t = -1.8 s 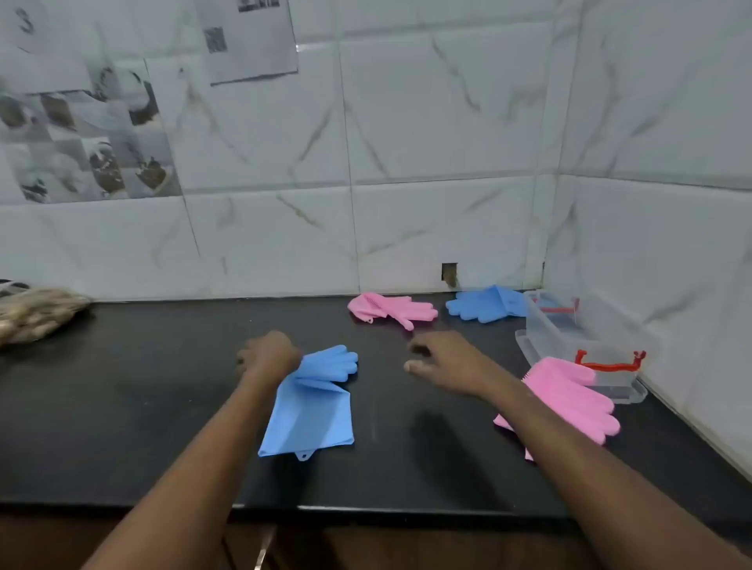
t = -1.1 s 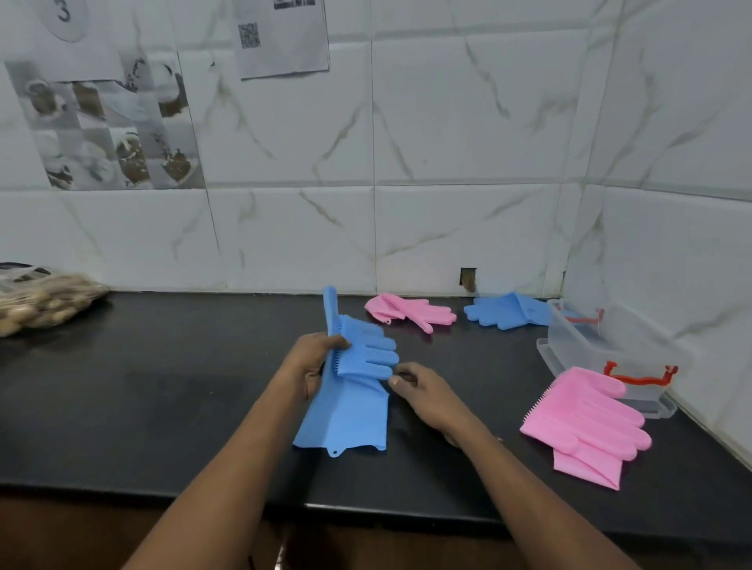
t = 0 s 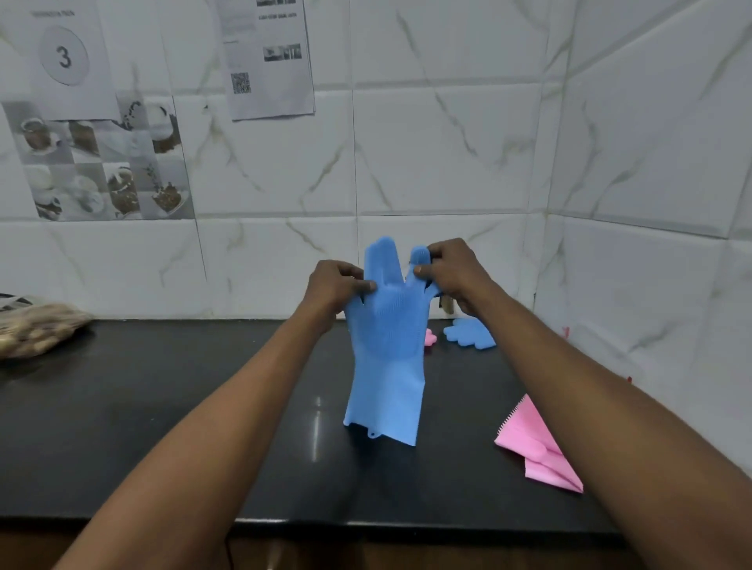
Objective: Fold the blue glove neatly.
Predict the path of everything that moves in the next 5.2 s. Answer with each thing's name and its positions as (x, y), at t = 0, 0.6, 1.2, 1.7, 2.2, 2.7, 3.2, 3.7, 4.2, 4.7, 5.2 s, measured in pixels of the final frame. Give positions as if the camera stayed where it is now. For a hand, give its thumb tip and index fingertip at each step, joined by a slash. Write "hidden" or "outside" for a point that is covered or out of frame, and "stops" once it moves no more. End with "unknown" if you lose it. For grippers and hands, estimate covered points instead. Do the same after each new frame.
blue silicone glove: (389, 343) (385, 314) (386, 352) (379, 407) (379, 409) stops
blue silicone glove: (472, 334) (472, 334) (472, 334) (472, 334) (472, 334) (472, 334) (472, 334) (450, 313) (454, 278) (436, 259) (439, 344)
left hand: (373, 292)/(367, 291) (355, 246)/(363, 264) (336, 304)/(339, 302) (306, 382)/(312, 386) (311, 400)/(307, 403) (367, 409)/(371, 410) (363, 404)/(368, 402) (364, 399)/(367, 398) (413, 382)/(407, 361) (417, 256)/(427, 256) (413, 294)/(415, 294)
right hand: (422, 276)/(418, 275) (418, 293)/(408, 265) (405, 381)/(404, 378) (445, 390)/(459, 396) (458, 403)/(466, 395) (462, 382)/(463, 380) (459, 350)/(454, 341) (475, 282)/(468, 277) (461, 235)/(463, 223) (430, 243)/(432, 228) (431, 295)/(427, 291)

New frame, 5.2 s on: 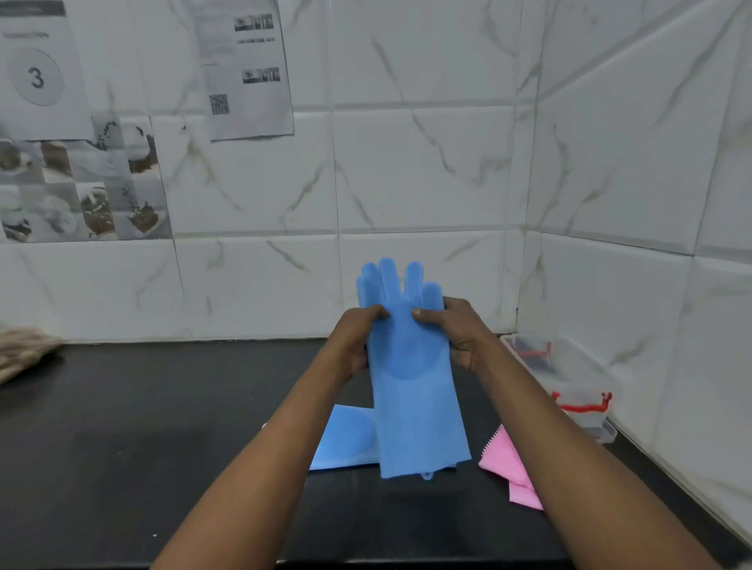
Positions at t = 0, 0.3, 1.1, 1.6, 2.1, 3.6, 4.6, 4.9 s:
blue silicone glove: (351, 437) (351, 437) (351, 437) (351, 437) (351, 437) (351, 437) (373, 437) (363, 461)
blue silicone glove: (412, 370) (385, 337) (369, 404) (363, 419) (357, 432) (349, 423) (377, 419) (371, 447)
left hand: (392, 314)/(395, 314) (332, 320)/(379, 333) (264, 362)/(315, 377) (290, 399)/(286, 400) (280, 410)/(278, 410) (412, 470)/(411, 445) (400, 449)/(413, 434) (379, 403)/(390, 406)
right hand: (409, 315)/(406, 310) (371, 323)/(352, 305) (432, 398)/(435, 393) (435, 406)/(436, 407) (433, 412)/(440, 412) (467, 449)/(468, 440) (471, 425)/(476, 419) (415, 416)/(409, 407)

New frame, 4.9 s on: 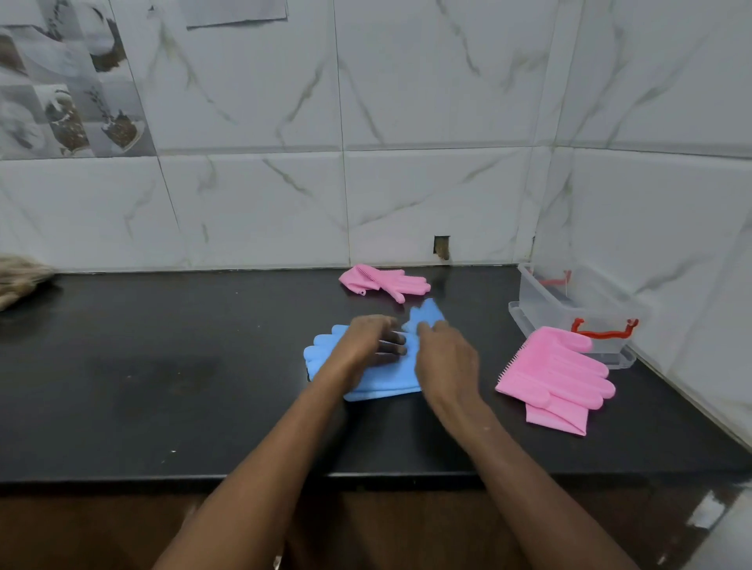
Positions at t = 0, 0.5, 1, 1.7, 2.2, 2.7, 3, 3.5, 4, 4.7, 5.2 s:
blue silicone glove: (382, 383) (375, 383) (351, 369) (360, 376) (339, 368) (338, 365) (330, 366) (349, 374) (347, 372) (289, 337) (292, 373)
blue silicone glove: (385, 371) (388, 358) (348, 355) (373, 354) (350, 344) (345, 347) (335, 351) (351, 359) (349, 356) (294, 322) (296, 340)
left hand: (394, 329)/(404, 332) (392, 341)/(383, 339) (390, 339)/(392, 317) (367, 345)/(383, 340) (384, 317)/(368, 335) (349, 331)/(351, 331) (323, 328)/(308, 341) (329, 340)/(349, 322) (329, 321)/(309, 303) (290, 303)/(277, 303) (293, 338)/(314, 312)
right hand: (432, 342)/(425, 333) (394, 359)/(397, 343) (418, 358)/(417, 337) (378, 357)/(412, 345) (363, 375)/(355, 346) (352, 348)/(358, 328) (345, 362)/(346, 333) (375, 359)/(366, 347) (362, 335)/(377, 355) (291, 315)/(296, 321) (302, 336)/(315, 323)

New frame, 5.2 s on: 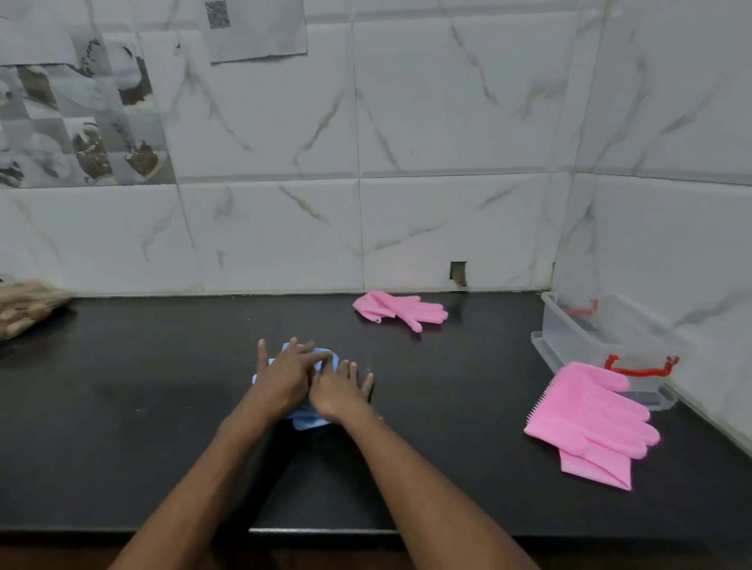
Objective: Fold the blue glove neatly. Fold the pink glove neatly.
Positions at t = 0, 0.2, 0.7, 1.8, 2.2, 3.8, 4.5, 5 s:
blue silicone glove: (307, 411) (349, 410) (357, 417) stops
blue silicone glove: (310, 374) (337, 386) (343, 390) stops
pink silicone glove: (591, 421) (591, 421) (591, 421) (531, 346) (520, 343) (446, 332) (449, 432) (457, 437)
left hand: (307, 371)/(329, 343) (333, 433)/(323, 356) (319, 393)/(339, 367) (510, 341)/(489, 338) (519, 307)/(506, 308) (355, 291)/(395, 290) (328, 448)/(361, 452) (430, 425)/(414, 391)
right hand: (316, 369)/(329, 354) (351, 378)/(349, 362) (458, 401)/(457, 382) (566, 284)/(551, 288) (557, 284)/(553, 277) (503, 358)/(502, 343) (569, 433)/(549, 441) (543, 420)/(546, 414)

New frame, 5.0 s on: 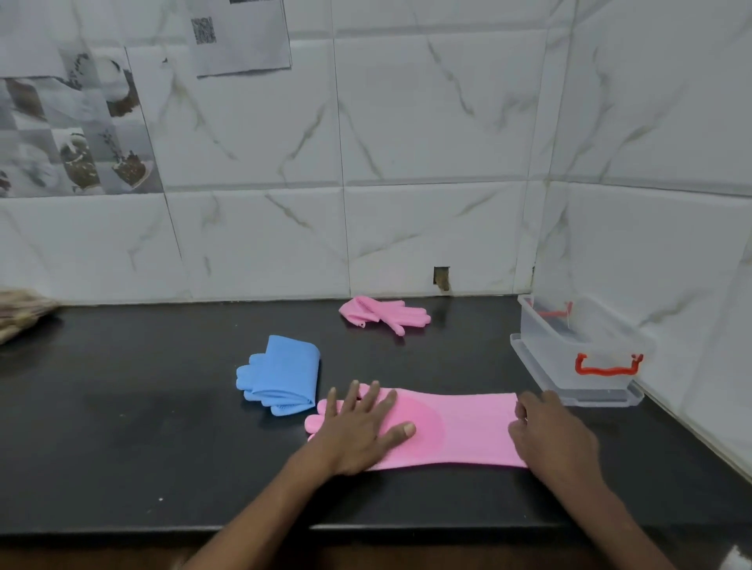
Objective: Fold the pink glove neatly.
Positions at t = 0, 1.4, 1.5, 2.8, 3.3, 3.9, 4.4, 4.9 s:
pink silicone glove: (385, 314) (431, 286) (431, 303) (453, 317) (409, 318) (426, 365) (428, 445) (430, 446)
left hand: (407, 423)/(394, 393) (429, 228)/(435, 216) (442, 226)/(450, 213) (343, 274)/(364, 300) (387, 305)/(406, 292) (329, 303)/(351, 297) (338, 401)/(330, 401) (332, 414)/(327, 411)
right hand: (516, 418)/(519, 411) (414, 297)/(436, 285) (421, 276)/(432, 265) (441, 270)/(436, 260) (417, 312)/(416, 279) (498, 345)/(498, 336) (503, 405)/(513, 403) (508, 396)/(515, 398)

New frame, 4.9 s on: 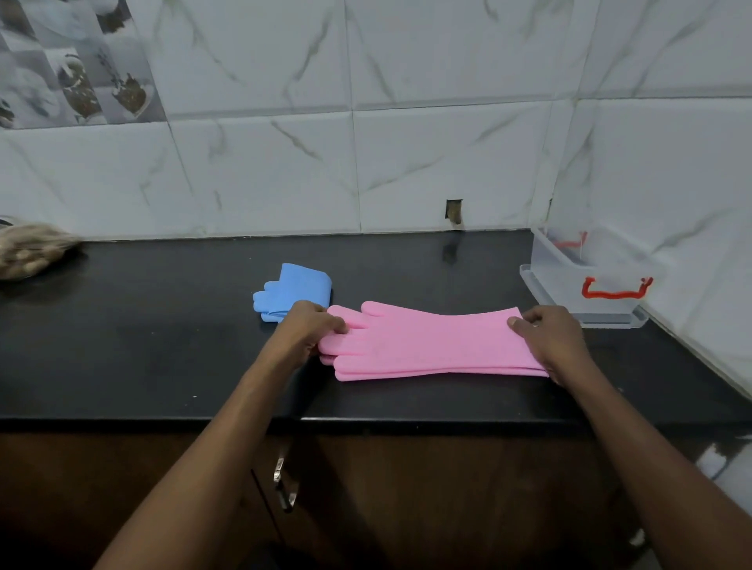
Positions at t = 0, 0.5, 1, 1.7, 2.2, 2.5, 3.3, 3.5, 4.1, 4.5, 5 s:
pink silicone glove: (432, 369) (432, 369) (432, 369) (393, 332) (388, 353) (398, 355) (400, 347) (351, 352) (335, 354) (354, 354) (340, 315)
pink silicone glove: (432, 341) (451, 331) (451, 331) (401, 315) (402, 330) (406, 334) (403, 323) (355, 338) (351, 309) (351, 331) (337, 293)
left hand: (343, 331)/(339, 329) (447, 349)/(447, 314) (488, 360)/(490, 351) (464, 323)/(471, 333) (420, 307)/(418, 302) (418, 321)/(424, 310) (393, 335)/(394, 335) (405, 259)/(395, 327) (353, 307)/(363, 280) (344, 319)/(338, 284) (352, 293)/(310, 291)
right hand: (512, 317)/(519, 321) (530, 336)/(538, 321) (550, 334)/(555, 367) (490, 334)/(502, 311) (424, 355)/(421, 324) (462, 342)/(465, 341) (419, 342)/(453, 337) (403, 333)/(406, 313) (353, 378)/(341, 336) (364, 311)/(379, 328) (362, 289)/(372, 279)

